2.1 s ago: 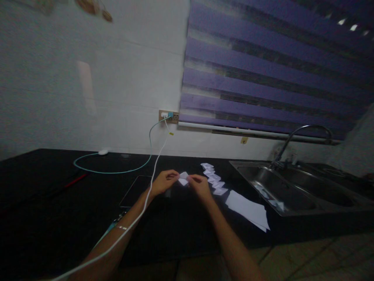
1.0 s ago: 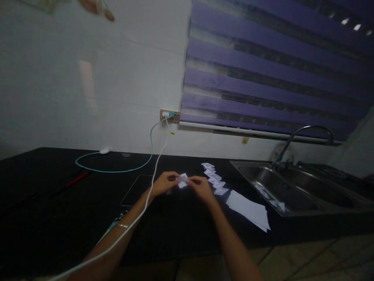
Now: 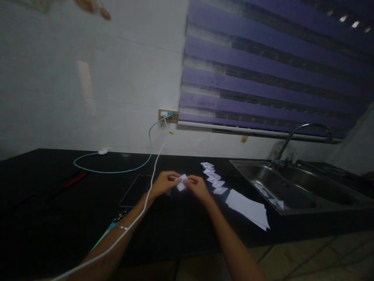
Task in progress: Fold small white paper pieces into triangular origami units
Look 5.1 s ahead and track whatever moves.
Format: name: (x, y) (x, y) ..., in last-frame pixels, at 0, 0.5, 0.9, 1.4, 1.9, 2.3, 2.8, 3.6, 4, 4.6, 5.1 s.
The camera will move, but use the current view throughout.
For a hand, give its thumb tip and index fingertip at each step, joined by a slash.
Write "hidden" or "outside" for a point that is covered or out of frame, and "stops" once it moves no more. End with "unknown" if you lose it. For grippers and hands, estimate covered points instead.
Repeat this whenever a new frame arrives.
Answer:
small folded white paper piece: (182, 183) (182, 183) (183, 181) (180, 182) (182, 179) (182, 178) (185, 174) (183, 179) stops
left hand: (182, 179)/(182, 178) (182, 179)/(183, 178) (182, 182)/(182, 181) (181, 182)/(178, 187) (179, 179)/(182, 182) (179, 174)/(181, 177) (182, 178)/(183, 179) (181, 177)/(183, 175) (184, 179)/(183, 177) (180, 177)/(185, 173) (177, 172)/(183, 170)
right hand: (185, 181)/(184, 182) (185, 180)/(185, 183) (186, 179)/(185, 181) (184, 182)/(182, 182) (187, 179)/(185, 177) (187, 179)/(184, 176) (190, 176)/(191, 169) (188, 177)/(186, 175) (186, 179)/(184, 176) (188, 178)/(187, 173) (190, 178)/(187, 176)

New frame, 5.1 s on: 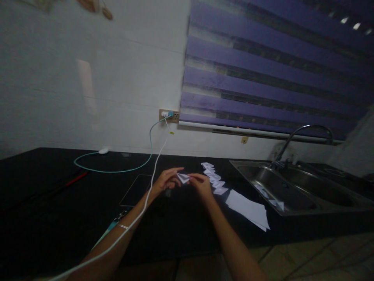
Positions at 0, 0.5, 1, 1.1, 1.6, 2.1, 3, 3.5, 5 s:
left hand: (177, 172)/(183, 170) (182, 175)/(183, 184) (182, 178)/(183, 190) (182, 178)/(182, 191) (184, 179)/(182, 188) (182, 175)/(181, 188) (183, 181)/(181, 185) (183, 190)/(185, 188) (183, 178)/(181, 187)
right hand: (190, 178)/(187, 176) (189, 180)/(186, 177) (185, 182)/(185, 183) (186, 183)/(185, 184) (184, 182)/(183, 185) (183, 182)/(182, 190) (182, 183)/(179, 183) (181, 188)/(181, 184) (183, 183)/(182, 186)

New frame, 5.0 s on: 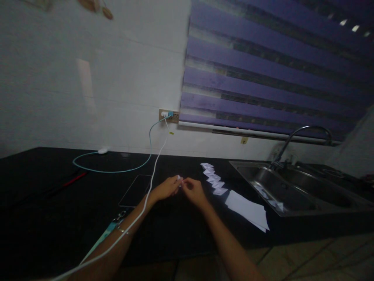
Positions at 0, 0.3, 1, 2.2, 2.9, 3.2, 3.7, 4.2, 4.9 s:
small folded white paper piece: (179, 180) (177, 188) (182, 183) (179, 183) (180, 187) (180, 188) (181, 186) (181, 176) (179, 173)
left hand: (182, 178)/(180, 187) (181, 178)/(185, 190) (183, 183)/(182, 183) (182, 183)/(182, 193) (183, 179)/(182, 193) (184, 180)/(180, 187) (183, 180)/(180, 186) (177, 168)/(177, 174) (182, 174)/(180, 180)
right hand: (183, 184)/(181, 186) (179, 186)/(178, 189) (186, 184)/(186, 187) (183, 179)/(183, 188) (183, 181)/(185, 194) (183, 182)/(182, 188) (183, 180)/(182, 187) (189, 175)/(187, 177) (187, 178)/(187, 179)

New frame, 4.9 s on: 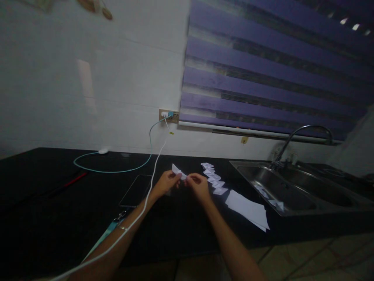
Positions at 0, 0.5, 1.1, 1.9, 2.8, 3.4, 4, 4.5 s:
small folded white paper piece: (179, 173) (182, 177) (182, 181) (182, 181) (180, 183) (180, 180) (182, 183) (184, 185)
left hand: (182, 174)/(180, 180) (181, 175)/(181, 184) (183, 180)/(181, 188) (183, 179)/(181, 186) (180, 175)/(177, 189) (181, 175)/(181, 181) (183, 178)/(184, 183) (185, 179)/(185, 187)

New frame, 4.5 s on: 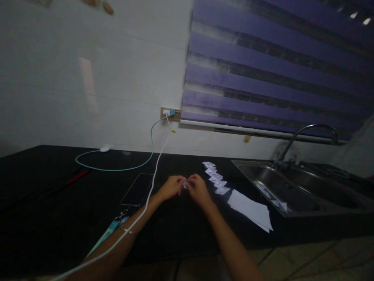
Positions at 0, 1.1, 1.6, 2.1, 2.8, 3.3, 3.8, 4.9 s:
small folded white paper piece: (186, 184) (195, 163) stops
white paper sheet: (251, 209) (251, 209) (251, 209) (229, 196) (195, 176) (183, 191) (182, 189) (179, 176)
right hand: (187, 184)/(185, 183) (198, 164)/(198, 163) (232, 188)/(231, 182) unknown

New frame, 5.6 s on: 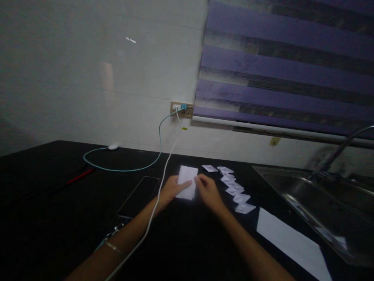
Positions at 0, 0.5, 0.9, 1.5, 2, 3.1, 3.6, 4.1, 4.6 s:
left hand: (194, 181)/(193, 182) (194, 181)/(191, 181) (195, 182)/(192, 184) (194, 182)/(189, 192) (189, 178)/(180, 197) (180, 172)/(181, 184) (180, 168)/(180, 179) (184, 177)/(182, 182) (181, 182)/(185, 180)
right hand: (195, 177)/(194, 184) (194, 178)/(193, 185) (196, 177)/(195, 185) (194, 180)/(196, 186) (194, 180)/(196, 185) (190, 185)/(196, 192) (192, 185)/(195, 191) (192, 185)/(195, 190) (193, 183)/(193, 186)

